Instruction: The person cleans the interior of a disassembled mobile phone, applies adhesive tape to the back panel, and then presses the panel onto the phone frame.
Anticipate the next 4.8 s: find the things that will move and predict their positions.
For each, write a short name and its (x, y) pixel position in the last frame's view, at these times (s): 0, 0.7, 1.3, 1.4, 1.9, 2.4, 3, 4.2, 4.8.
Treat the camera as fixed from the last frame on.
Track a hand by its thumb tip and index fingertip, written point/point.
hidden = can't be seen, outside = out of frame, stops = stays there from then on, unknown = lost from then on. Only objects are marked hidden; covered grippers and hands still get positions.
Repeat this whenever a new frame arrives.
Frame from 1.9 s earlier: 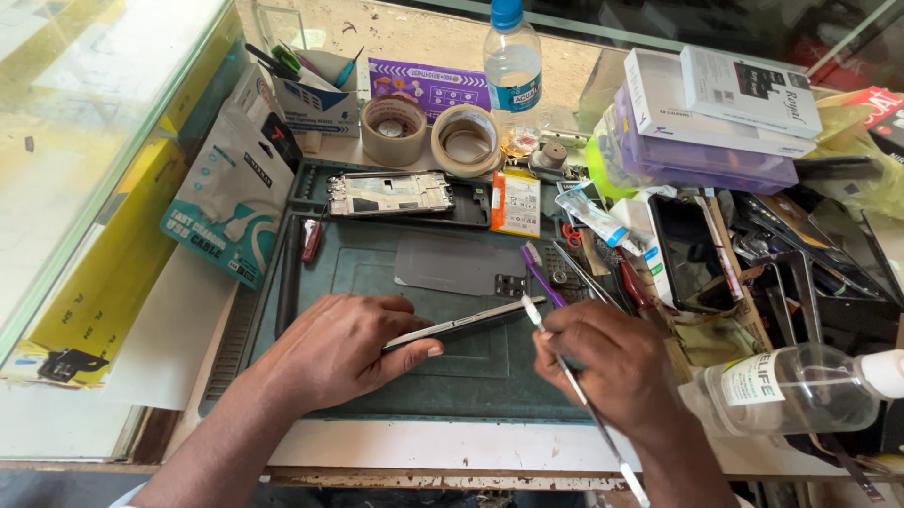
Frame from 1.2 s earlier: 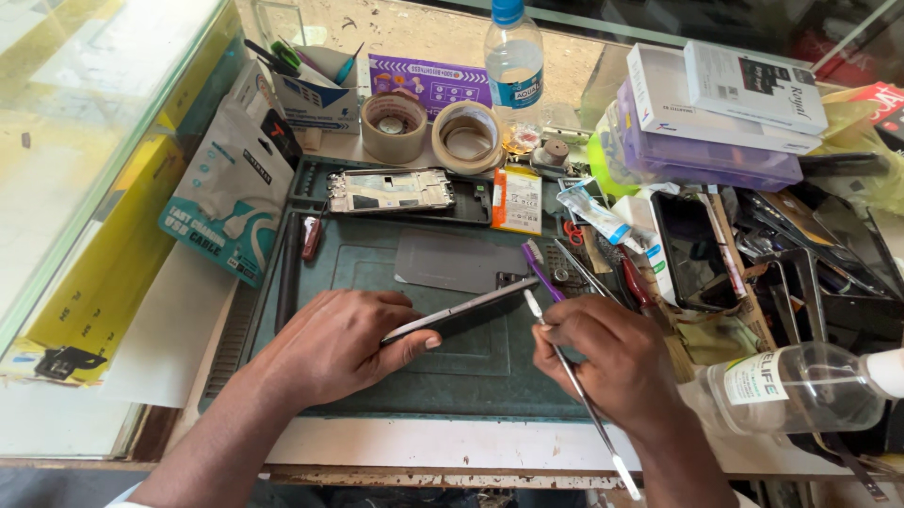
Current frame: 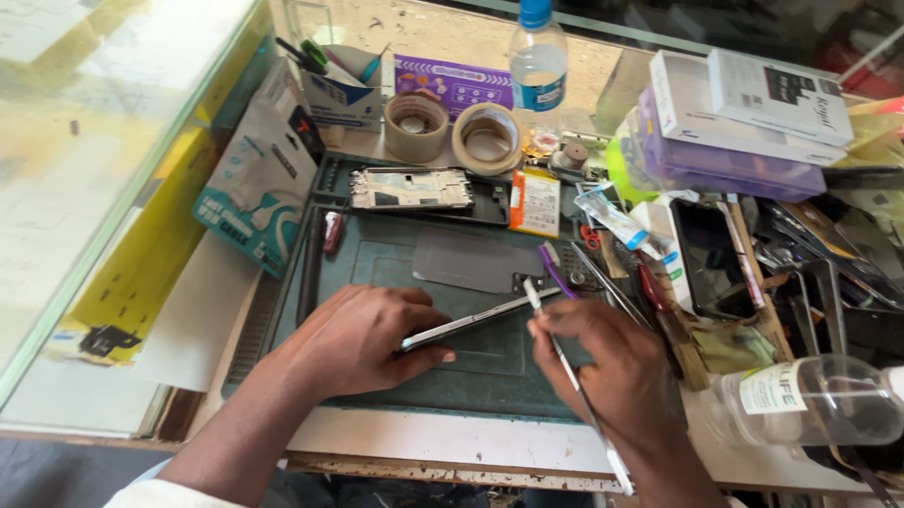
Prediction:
opened smartphone body: (477, 319) (454, 334) (455, 353) (447, 339) (411, 286) (367, 255) (421, 302) (375, 273) (364, 267)
thin metal pry tool: (576, 385) (549, 376) (556, 390) (629, 361) (664, 352) (627, 337) (618, 333) (559, 330) (558, 343)
purple toothbrush: (559, 278) (559, 278) (559, 278) (559, 278) (559, 278) (582, 286) (579, 274) (584, 248) (584, 248)
left hand: (444, 361)/(438, 339) (434, 354)/(441, 333) (457, 364)/(467, 339) (452, 353)/(459, 325) (417, 293)/(403, 281) (371, 254)/(352, 239) (430, 309)/(435, 282) (384, 274)/(373, 260) (373, 266)/(360, 252)
right hand: (534, 330)/(552, 323) (502, 338)/(504, 311) (517, 353)/(520, 333) (604, 320)/(599, 296) (614, 279)/(605, 266) (581, 321)/(606, 310) (579, 311)/(598, 302) (527, 323)/(533, 285) (522, 335)/(546, 314)

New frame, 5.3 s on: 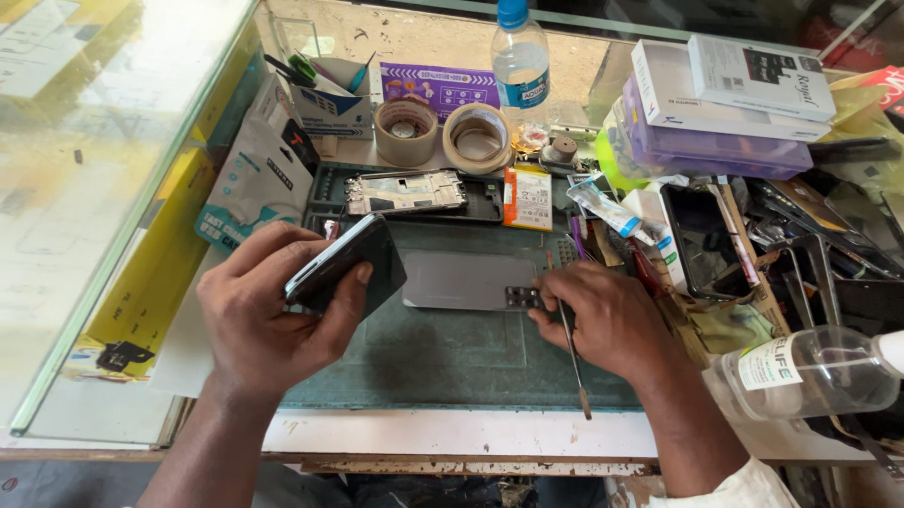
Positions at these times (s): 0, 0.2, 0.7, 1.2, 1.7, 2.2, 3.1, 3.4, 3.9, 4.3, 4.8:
opened smartphone body: (350, 267) (348, 268) (370, 270) (398, 282) (394, 286) (422, 314) (452, 312) (443, 286) (469, 302) (498, 327) (500, 328)
thin metal pry tool: (568, 332) (577, 328) (577, 319) (643, 338) (660, 308) (627, 309) (634, 279) (655, 297) (635, 375) (633, 391) (609, 402)
gray phone back panel: (472, 281) (471, 267) (483, 246) (488, 254) stops
purple toothbrush: (579, 240) (579, 240) (579, 240) (579, 240) (623, 247) (594, 274) (580, 270) stops
left hand: (358, 265)/(340, 257) (354, 265)/(339, 259) (378, 268)/(365, 254) (402, 284)/(399, 267) (404, 289)/(399, 270) (433, 321)/(435, 298) (457, 336)/(454, 289) (446, 301)/(433, 273) (451, 319)/(461, 266) (486, 340)/(512, 284) (491, 340)/(517, 284)
right hand: (537, 315)/(544, 292) (542, 286)/(559, 287) (548, 278)/(566, 280) (606, 311)/(648, 295) (636, 280)/(658, 285) (597, 292)/(624, 288) (615, 251)/(614, 248) (616, 253)/(613, 236) (590, 310)/(605, 294) (583, 316)/(592, 290) (555, 323)/(568, 307)

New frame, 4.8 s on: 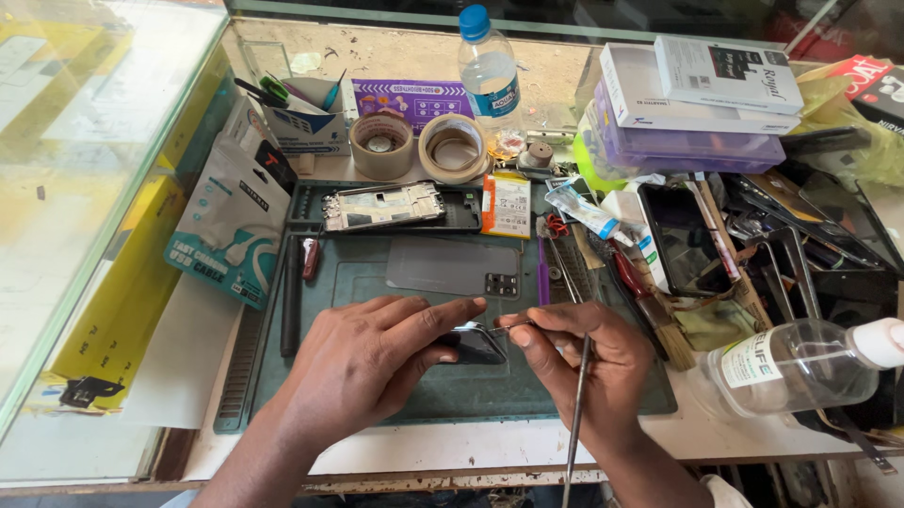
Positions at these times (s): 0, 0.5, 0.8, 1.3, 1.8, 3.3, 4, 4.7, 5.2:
opened smartphone body: (463, 344) (461, 345) (462, 338) (461, 347) (460, 346) (483, 350) (482, 352) (480, 344) (479, 345)
thin metal pry tool: (578, 412) (559, 422) (544, 404) (547, 409) (541, 408) (557, 402) (546, 405) (528, 376) (539, 390)
left hand: (455, 356)/(477, 298) (455, 357)/(474, 292) (451, 350)/(468, 288) (454, 360)/(481, 299) (455, 359)/(475, 299) (468, 361)/(490, 302) stops
right hand: (521, 334)/(533, 318) (509, 347)/(518, 319) (488, 367)/(501, 318) (502, 356)/(504, 334) (494, 356)/(504, 339) (513, 350)/(511, 330) (506, 351)/(511, 335) (508, 341)/(518, 322) (509, 341)/(513, 323)

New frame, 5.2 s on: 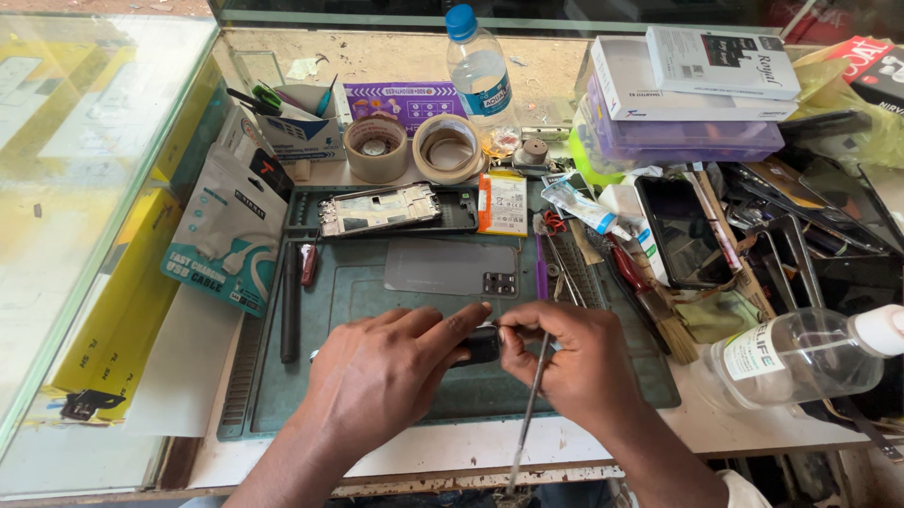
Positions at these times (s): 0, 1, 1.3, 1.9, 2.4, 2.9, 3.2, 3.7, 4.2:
opened smartphone body: (472, 346) (447, 335) (447, 339) (447, 345) stops
thin metal pry tool: (534, 388) (615, 340) (578, 373) (556, 388) (564, 388) (561, 388) (573, 389) (554, 395) (582, 394)
left hand: (465, 357)/(481, 303) (440, 337)/(458, 286) (437, 346)/(454, 292) (438, 353)/(455, 298) (444, 359)/(464, 300) stops
right hand: (503, 340)/(506, 322) (555, 302)/(545, 286) (531, 317)/(527, 285) (510, 333)/(504, 315) (515, 339)/(507, 321) (512, 339)/(506, 323) (526, 340)/(524, 306) (505, 339)/(500, 331) (518, 330)/(500, 322)

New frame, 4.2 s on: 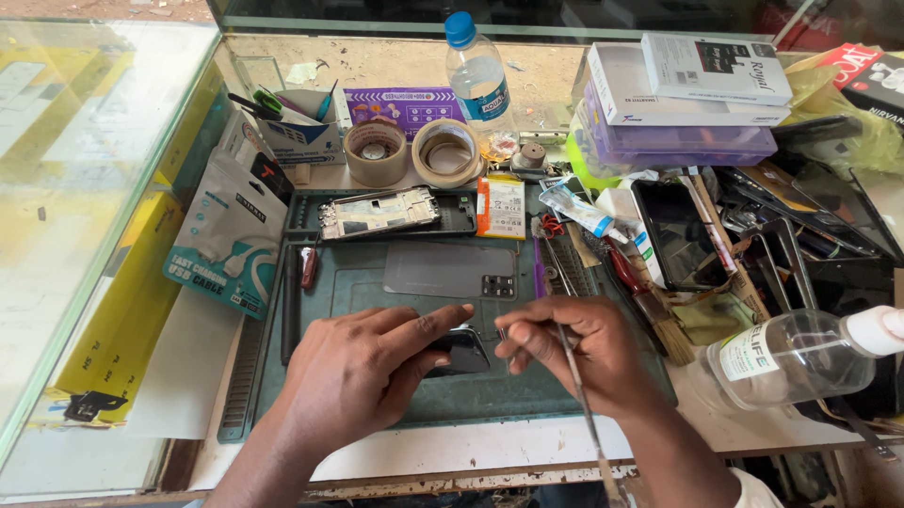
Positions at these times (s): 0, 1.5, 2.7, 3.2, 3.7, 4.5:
opened smartphone body: (453, 351) (464, 369) (401, 348) (451, 309) (449, 315) (417, 360)
thin metal pry tool: (582, 395) (569, 405) (498, 429) (535, 359) (532, 364) (585, 321)
left hand: (443, 362)/(464, 303) (452, 381)/(476, 333) (320, 258)/(410, 288) (369, 275)/(397, 269) (376, 272)/(399, 276) (360, 296)/(383, 288)
right hand: (519, 331)/(502, 324) (498, 362)/(496, 372) (438, 422)/(492, 366) (481, 356)/(533, 326) (477, 363)/(525, 335) (540, 302)/(540, 288)

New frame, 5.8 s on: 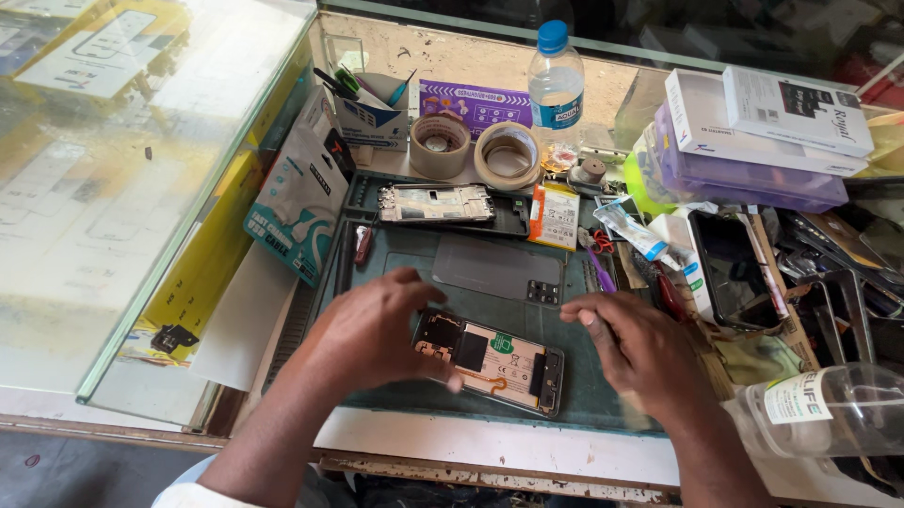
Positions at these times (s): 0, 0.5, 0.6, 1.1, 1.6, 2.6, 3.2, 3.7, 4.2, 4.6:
thin metal pry tool: (616, 360) (604, 359) (609, 361) (658, 332) (703, 360) (680, 358) (674, 357) (652, 356) (676, 354) (682, 353)
gray phone back panel: (499, 270) (500, 270) (504, 272) (526, 279) (526, 295) (520, 287) (522, 283) (545, 290) (528, 275) (538, 280)
left hand: (448, 391)/(440, 299) (434, 299)/(426, 263) (438, 292)/(432, 259) (458, 282)/(458, 271) (451, 275)/(453, 278) (444, 269)/(448, 271) (445, 268)/(448, 270) (469, 288)/(471, 281) (450, 266)/(451, 262) (461, 282)/(466, 269)
right hand: (582, 318)/(570, 310) (562, 332)/(581, 327) (564, 331)/(582, 329) (606, 296)/(624, 281) (629, 301)/(620, 292) (605, 316)/(608, 279) (608, 313)/(609, 269) (609, 317)/(620, 266) (619, 300)/(619, 268) (619, 302)/(624, 282)

